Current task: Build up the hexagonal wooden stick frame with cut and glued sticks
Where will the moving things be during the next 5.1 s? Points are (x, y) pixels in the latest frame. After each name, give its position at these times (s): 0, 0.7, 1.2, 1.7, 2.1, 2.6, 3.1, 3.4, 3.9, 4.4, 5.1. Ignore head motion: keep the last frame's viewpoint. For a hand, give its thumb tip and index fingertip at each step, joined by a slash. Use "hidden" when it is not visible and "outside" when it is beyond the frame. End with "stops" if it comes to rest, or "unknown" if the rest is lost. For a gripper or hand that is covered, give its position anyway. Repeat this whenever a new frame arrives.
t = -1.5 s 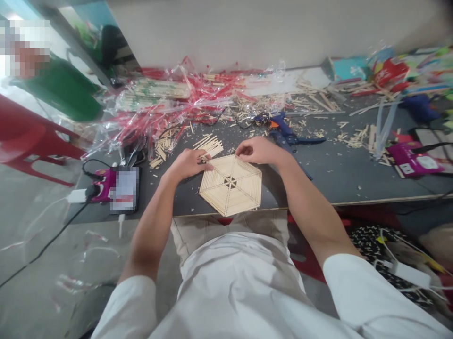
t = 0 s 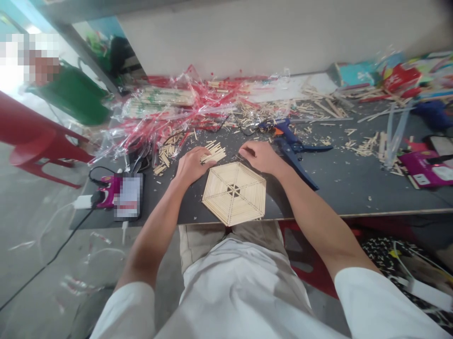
short wooden stick: hidden hidden hidden (210, 145) (233, 146) (230, 150) (215, 145) (233, 148) (240, 162) (240, 162) (229, 147)
left hand: (214, 162)/(211, 157) (201, 157)/(198, 151) (198, 156)/(201, 157) (209, 148)/(209, 152) (232, 147)/(230, 155) unknown
right hand: (240, 152)/(240, 156) (237, 160)/(237, 163) (227, 234)/(204, 207) (222, 160)/(219, 150) (226, 160)/(229, 137) (237, 151)/(244, 149) (233, 162)/(233, 158) (233, 150)/(232, 149) (242, 144)/(240, 154) (238, 148)/(238, 158) (278, 130)/(286, 121)

